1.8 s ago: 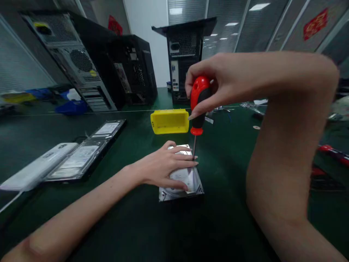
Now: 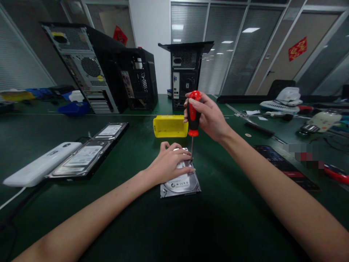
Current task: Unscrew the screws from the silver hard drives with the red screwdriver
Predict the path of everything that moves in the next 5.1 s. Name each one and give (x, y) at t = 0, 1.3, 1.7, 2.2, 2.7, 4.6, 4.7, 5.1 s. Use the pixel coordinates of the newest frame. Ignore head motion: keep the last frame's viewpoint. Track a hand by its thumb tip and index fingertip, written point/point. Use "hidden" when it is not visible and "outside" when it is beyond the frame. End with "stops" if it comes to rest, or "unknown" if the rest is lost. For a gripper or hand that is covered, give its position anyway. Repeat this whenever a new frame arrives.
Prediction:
right hand: (190, 102)/(191, 98) (194, 100)/(195, 102) (197, 96)/(185, 97) (194, 98)/(195, 97) (185, 100)/(196, 99) unknown

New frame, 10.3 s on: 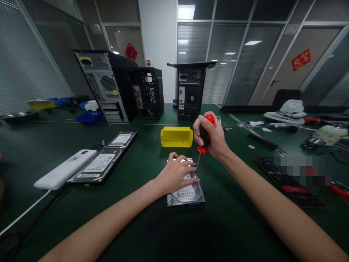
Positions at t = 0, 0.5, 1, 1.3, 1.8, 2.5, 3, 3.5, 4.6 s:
right hand: (200, 118)/(206, 122) (217, 110)/(199, 118) (214, 110)/(198, 118) (205, 114)/(203, 122) (209, 113)/(204, 124) (211, 112)/(201, 121) (205, 115)/(203, 123) (208, 114)/(200, 123) (215, 114)/(196, 121)

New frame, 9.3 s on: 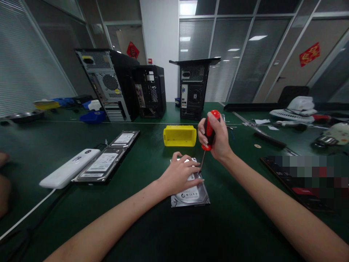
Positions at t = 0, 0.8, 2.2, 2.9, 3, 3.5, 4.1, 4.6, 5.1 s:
red and black screwdriver: hidden (207, 138) (206, 137) (206, 136) (207, 137) (209, 137) (237, 153) stops
left hand: (204, 181)/(203, 172) (204, 181)/(202, 173) (204, 181)/(202, 172) (204, 181)/(202, 172) (204, 181)/(202, 172) (204, 181)/(203, 173) (186, 165)/(182, 150) (177, 234)/(159, 162) (173, 213)/(157, 160)

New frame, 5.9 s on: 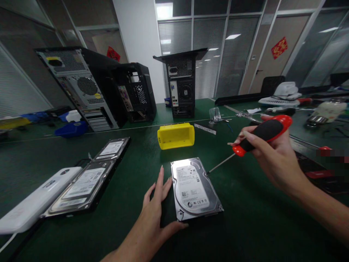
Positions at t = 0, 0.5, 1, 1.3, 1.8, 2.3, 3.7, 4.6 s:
red and black screwdriver: (251, 143) (248, 142) (248, 144) (247, 142) (251, 143) (250, 142) (244, 173) (240, 180)
left hand: (178, 220)/(158, 170) (180, 222)/(169, 174) (174, 222)/(174, 185) (175, 227)/(173, 186) (174, 223)/(173, 183) (173, 220)/(172, 183) (156, 148)/(150, 140) (159, 148)/(157, 141)
right hand: (245, 136)/(259, 122) (243, 136)/(250, 124) (247, 127)/(251, 133) (251, 127)/(250, 124) (248, 131)/(256, 121) (256, 128)/(254, 127) (223, 151)/(223, 150) (217, 161)/(218, 154)

